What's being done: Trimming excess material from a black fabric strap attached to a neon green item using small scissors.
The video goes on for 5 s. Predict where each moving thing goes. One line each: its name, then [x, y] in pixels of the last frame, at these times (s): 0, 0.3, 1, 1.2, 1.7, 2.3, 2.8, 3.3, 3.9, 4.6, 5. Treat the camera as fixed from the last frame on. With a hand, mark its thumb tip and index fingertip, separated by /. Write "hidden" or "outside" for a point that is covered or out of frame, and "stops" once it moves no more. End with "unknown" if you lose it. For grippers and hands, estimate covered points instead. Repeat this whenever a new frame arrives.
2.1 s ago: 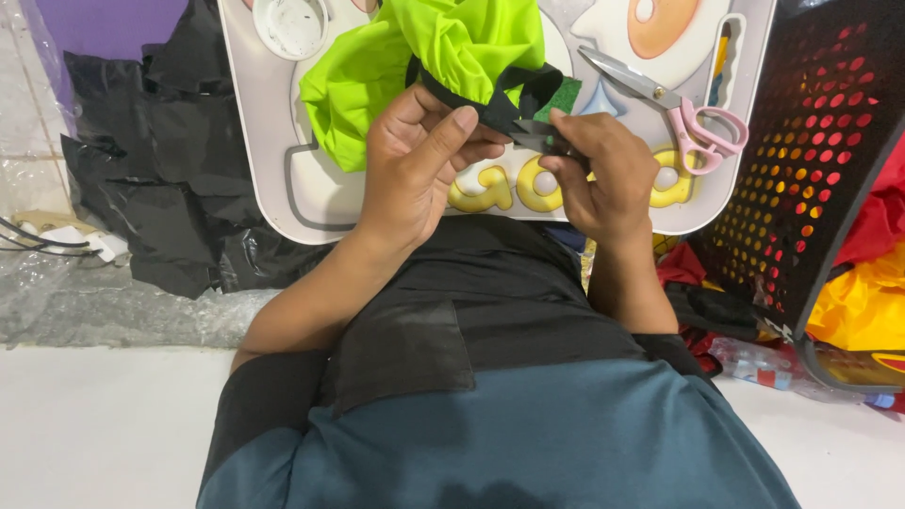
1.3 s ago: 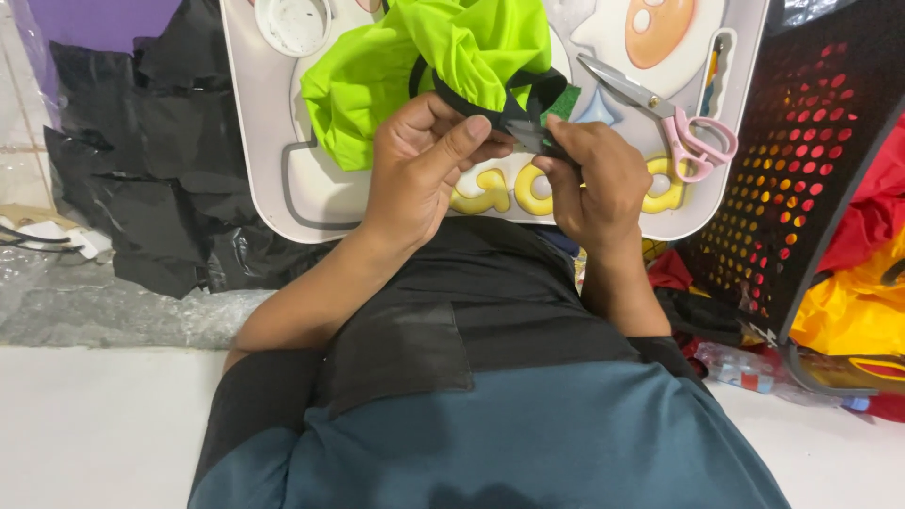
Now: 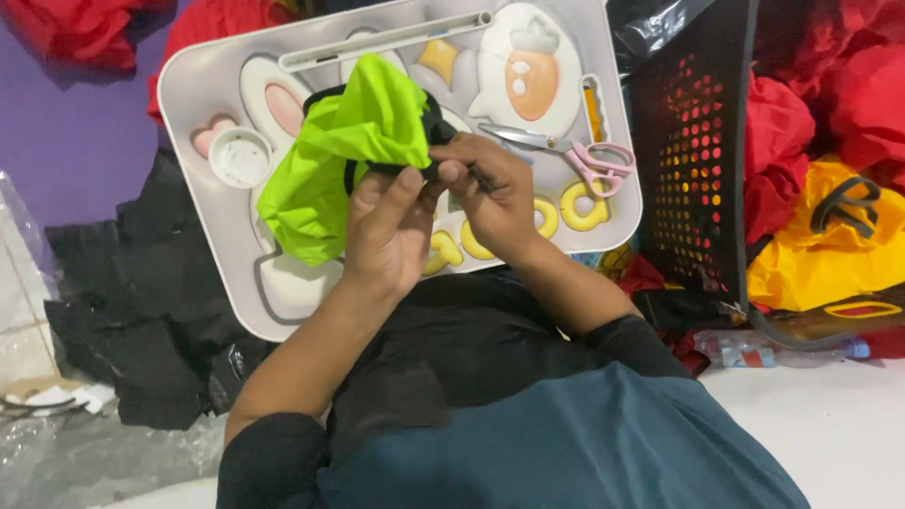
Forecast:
neon green fabric cover with black strap: [353, 148] [358, 124] [356, 124] [358, 125] [360, 129] [363, 126] [374, 122] [378, 124] [392, 121] [405, 134] [397, 130]
small black thread snips: [481, 175] [497, 155] [479, 168] [465, 170] [460, 171] [460, 176] [471, 173] [487, 178] [510, 173] [531, 188] [533, 173]
left hand: [412, 171]/[420, 159] [426, 154]/[437, 140] [413, 153]/[414, 128] [418, 157]/[416, 123] [419, 161]/[419, 124] [421, 154]/[421, 135] [433, 149]/[428, 149] [440, 156]/[437, 138] [420, 170]/[411, 127] [408, 188]/[394, 143] [405, 169]/[402, 149]
right hand: [436, 164]/[427, 151] [461, 150]/[448, 133] [471, 185]/[479, 150] [458, 188]/[465, 155] [452, 185]/[465, 156] [455, 190]/[463, 157] [464, 190]/[472, 158] [475, 189]/[486, 157] [500, 185]/[509, 149] [510, 172]/[502, 154] [512, 164]/[505, 144]

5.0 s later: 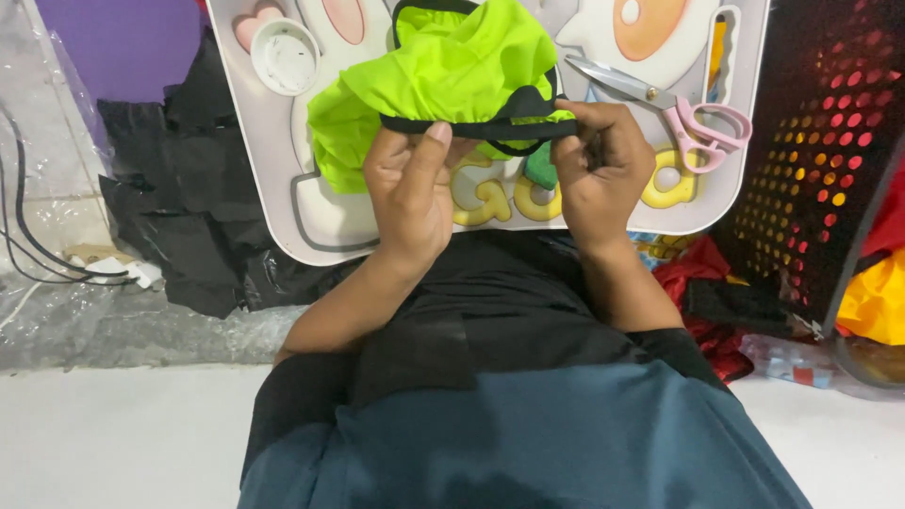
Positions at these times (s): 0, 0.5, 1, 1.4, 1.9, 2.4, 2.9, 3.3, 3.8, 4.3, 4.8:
neon green fabric cover with black strap: [438, 82] [426, 81] [425, 75] [426, 79] [426, 81] [424, 83] [416, 85] stops
small black thread snips: [594, 144] [572, 134] [546, 144] [525, 140] [519, 139] [548, 141] [530, 151] [524, 146] [544, 139] [513, 142] [521, 143]
left hand: [442, 131]/[441, 107] [429, 131]/[428, 108] [446, 136]/[418, 96] [446, 139]/[425, 110] [447, 137]/[436, 106] [447, 137]/[435, 112] [449, 139]/[440, 113] [447, 136]/[439, 111] [447, 138]/[437, 122] [454, 140]/[446, 121] [455, 141]/[447, 123]
right hand: [570, 132]/[564, 106] [560, 152]/[586, 113] [524, 155]/[552, 119] [505, 158]/[535, 122] [505, 153]/[529, 124] [529, 158]/[551, 119] [507, 168]/[535, 131] [501, 157]/[530, 123] [525, 166]/[543, 107] [499, 153]/[516, 104] [508, 157]/[523, 113]

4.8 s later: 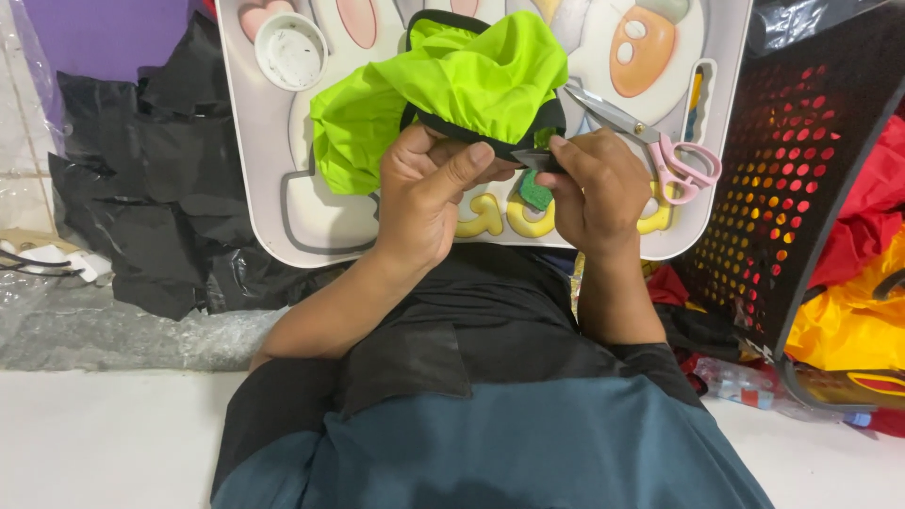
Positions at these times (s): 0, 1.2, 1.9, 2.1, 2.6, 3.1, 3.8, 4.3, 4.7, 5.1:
neon green fabric cover with black strap: [443, 92] [448, 98] [449, 97] [451, 94] [466, 97] [494, 98] [482, 80] [430, 84] stops
small black thread snips: [546, 160] [538, 161] [544, 164] [574, 165] [594, 177] [607, 193] [588, 164] [549, 162] [535, 154] [535, 154]
left hand: [479, 152]/[472, 134] [482, 156]/[475, 138] [481, 155]/[474, 140] [476, 150]/[472, 136] [506, 137]/[501, 128] [545, 131]/[544, 103] [495, 130]/[499, 116] [472, 145]/[465, 132] stops
right hand: [533, 172]/[550, 131] [527, 175]/[546, 133] [533, 178]/[554, 136] [553, 185]/[576, 138] [574, 194]/[600, 149] [593, 204]/[617, 175] [570, 176]/[594, 137] [534, 177]/[552, 134] [524, 166]/[541, 128] [525, 166]/[545, 127]

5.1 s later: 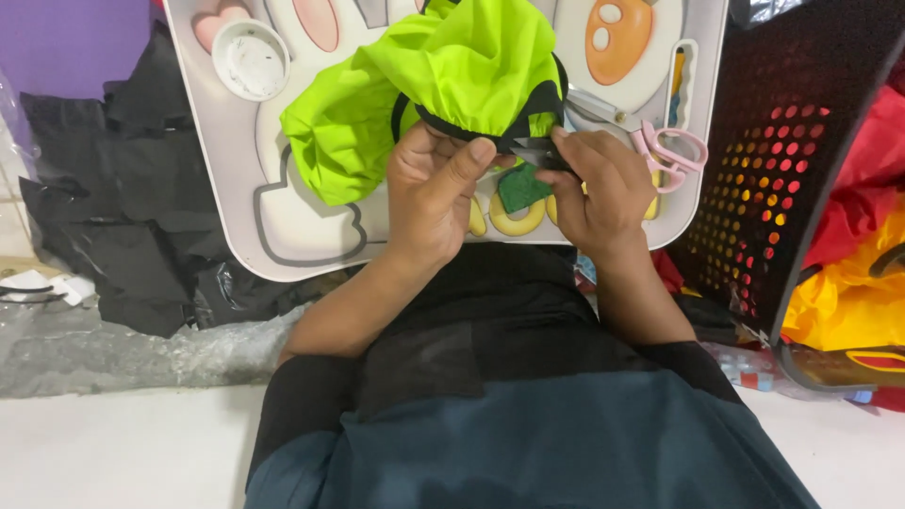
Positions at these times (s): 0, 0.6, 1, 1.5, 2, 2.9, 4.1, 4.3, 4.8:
neon green fabric cover with black strap: [428, 88] [417, 85] [413, 84] [409, 85] [409, 81] [408, 91] [384, 102] [432, 128] [548, 9]
small black thread snips: [544, 154] [554, 165] [537, 152] [528, 151] [520, 149] [575, 146] [578, 112] [641, 67] [662, 145]
left hand: [482, 146]/[472, 136] [470, 141]/[462, 128] [465, 138]/[457, 126] [465, 139]/[457, 120] [472, 142]/[463, 127] [498, 159]/[491, 142] [497, 172]/[460, 139] [513, 148]/[513, 98] [534, 94]/[555, 7]
right hand: [535, 167]/[555, 127] [543, 178]/[561, 133] [527, 160]/[541, 122] [524, 161]/[538, 125] [519, 159]/[535, 123] [549, 173]/[568, 109] [555, 133]/[573, 62] [621, 108]/[638, 17] [632, 153]/[702, 117]

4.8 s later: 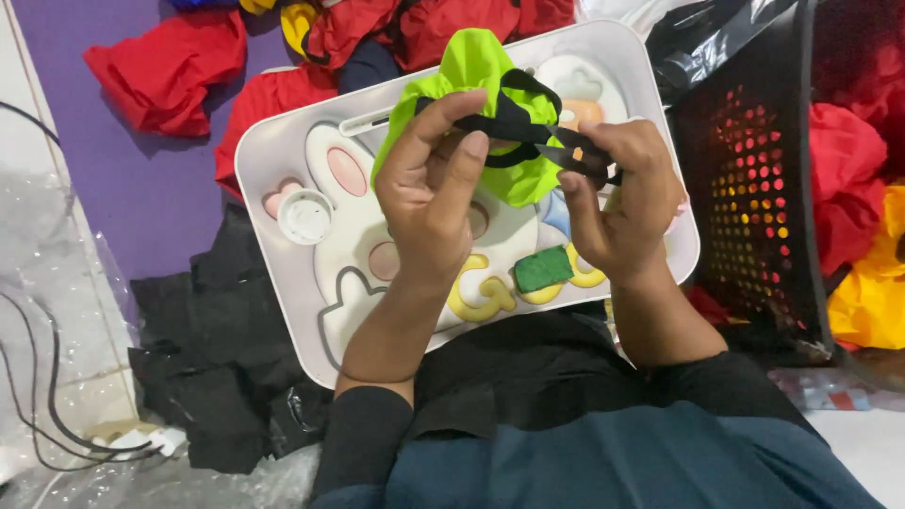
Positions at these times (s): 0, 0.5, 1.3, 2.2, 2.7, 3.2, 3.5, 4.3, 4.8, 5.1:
neon green fabric cover with black strap: [474, 106] [463, 128] [479, 120] [476, 126] [470, 128] [469, 134] [467, 132] [466, 143] stops
small black thread snips: [580, 154] [541, 149] [532, 150] [549, 152] [545, 155] [534, 155] [529, 151] [540, 164] [532, 156] [535, 158]
left hand: [484, 147]/[476, 104] [488, 148]/[486, 104] [474, 142]/[479, 107] [468, 141]/[475, 102] [466, 141]/[472, 103] [461, 142]/[466, 104] [463, 146]/[468, 109] [458, 139]/[447, 102] [459, 137]/[450, 102] [464, 141]/[459, 108]
right hand: [566, 166]/[591, 129] [533, 164]/[553, 120] [531, 164]/[547, 120] [537, 167]/[558, 120] [541, 169]/[556, 124] [529, 162]/[544, 126] stops

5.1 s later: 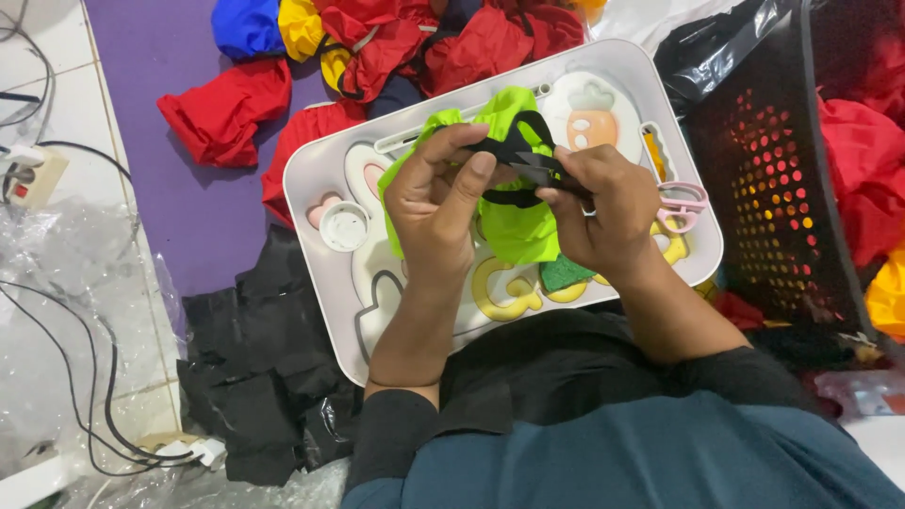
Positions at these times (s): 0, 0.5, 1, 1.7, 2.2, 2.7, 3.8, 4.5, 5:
neon green fabric cover with black strap: [481, 163] [483, 157] [488, 159] [493, 170] [482, 178] stops
small black thread snips: [549, 173] [542, 170] [592, 172] [627, 160] [599, 167] [594, 160] [565, 177] [564, 177] [605, 142]
left hand: [482, 158]/[478, 130] [493, 167]/[491, 144] [520, 172]/[490, 130] [550, 183]/[546, 169] [516, 163]/[531, 155] [530, 173]/[529, 160] [525, 188]/[540, 173] [524, 184]/[538, 172] [509, 174]/[516, 156]
right hand: [540, 181]/[556, 145] [539, 182]/[553, 146] [574, 187]/[584, 139] [588, 158]/[589, 157] [560, 167]/[562, 170] [591, 183]/[575, 143] [560, 185]/[561, 156] [560, 186]/[561, 157] [588, 161]/[601, 112]

